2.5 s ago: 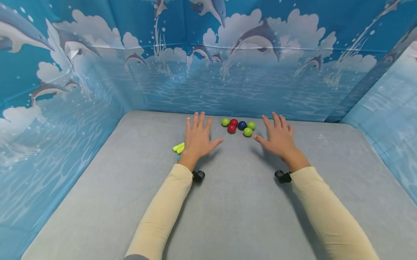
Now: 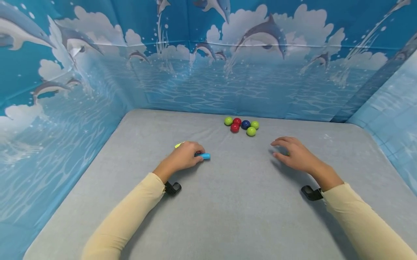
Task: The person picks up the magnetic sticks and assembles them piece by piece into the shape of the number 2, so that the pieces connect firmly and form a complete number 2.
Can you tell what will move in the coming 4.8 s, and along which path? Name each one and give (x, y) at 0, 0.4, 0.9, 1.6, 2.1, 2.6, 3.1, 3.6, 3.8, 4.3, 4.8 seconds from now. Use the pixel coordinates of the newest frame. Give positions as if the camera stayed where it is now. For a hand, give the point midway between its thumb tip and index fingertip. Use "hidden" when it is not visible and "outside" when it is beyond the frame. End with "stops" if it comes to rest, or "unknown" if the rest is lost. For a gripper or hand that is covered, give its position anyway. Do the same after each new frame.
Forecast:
blue magnetic stick: (203, 157) (226, 149) (238, 148) (239, 147) (239, 147) (239, 147) (238, 148) (238, 146) stops
green magnetic ball: (251, 131) (251, 131) (251, 131) (251, 131) (252, 132) (252, 137) (253, 143) (253, 141) (253, 143) stops
left hand: (211, 157) (233, 149) (244, 149) (245, 149) (245, 148) (245, 148) (245, 149) (244, 148) (244, 145) stops
right hand: (278, 150) (274, 149) (274, 149) (264, 133) (256, 136) (256, 137) (258, 142) stops

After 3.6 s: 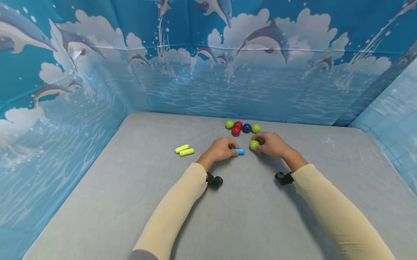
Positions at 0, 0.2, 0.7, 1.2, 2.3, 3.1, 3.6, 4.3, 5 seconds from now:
red magnetic ball: (235, 131) (235, 131) (235, 131) (235, 131) (235, 131) (234, 134) (232, 136) (226, 136) (213, 138)
left hand: (245, 152) (245, 148) (246, 147) (246, 147) (247, 142) (240, 133) (240, 135) (234, 134) (221, 138)

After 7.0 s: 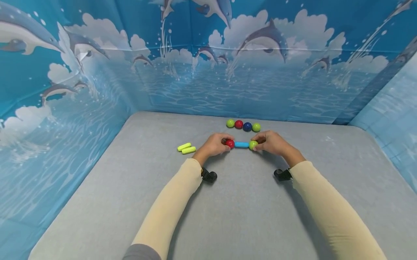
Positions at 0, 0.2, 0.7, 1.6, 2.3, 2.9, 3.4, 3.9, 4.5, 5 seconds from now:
red magnetic stick: hidden hidden hidden (294, 163) (285, 168) (267, 162) (261, 159) (256, 158) stops
left hand: (238, 144) (238, 143) (238, 143) (249, 142) (253, 147) stops
right hand: (258, 144) (258, 144) (260, 143) (299, 164) (288, 167) (272, 158) (265, 155) stops

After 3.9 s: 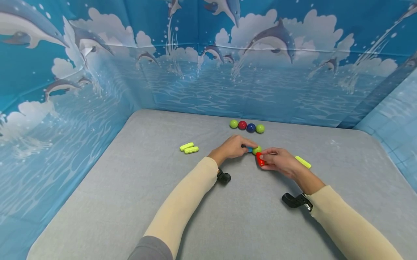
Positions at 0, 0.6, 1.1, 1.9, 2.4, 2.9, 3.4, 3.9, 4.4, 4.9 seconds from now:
green magnetic ball: (260, 129) (260, 129) (260, 129) (260, 129) (260, 129) (261, 130) (265, 131) (267, 132) (275, 142) (280, 169)
right hand: (266, 155) (265, 155) (267, 154) (268, 154) (273, 137) (270, 129) (270, 129) (271, 131) (279, 142) (287, 170)

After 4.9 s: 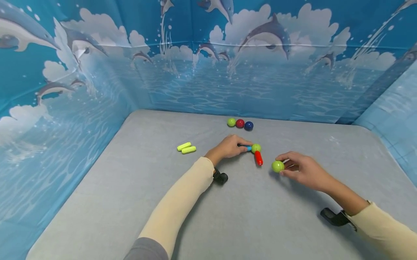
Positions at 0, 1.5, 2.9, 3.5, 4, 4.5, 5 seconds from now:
green magnetic ball: (278, 167) (260, 170) (259, 166) stops
neon yellow magnetic stick: (189, 149) (189, 149) (189, 149) (189, 149) (191, 150) (192, 150) (199, 155)
left hand: (257, 147) (257, 147) (232, 131) (195, 141) (199, 149) (200, 150) (207, 154)
right hand: (285, 168) (269, 170) (266, 167) stops

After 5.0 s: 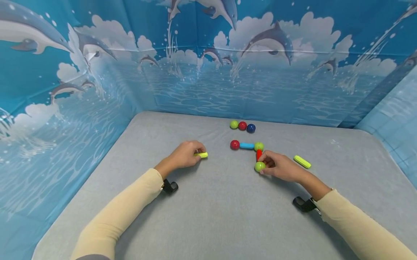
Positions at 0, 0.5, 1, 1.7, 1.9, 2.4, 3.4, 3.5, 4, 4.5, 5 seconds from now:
neon yellow magnetic stick: (201, 155) (216, 161) (228, 166) (241, 164) (244, 164) (248, 166) stops
left hand: (209, 155) (224, 161) (236, 166) (248, 164) (250, 164) (256, 165) (255, 166) (256, 166) (242, 138) (238, 128) (237, 126)

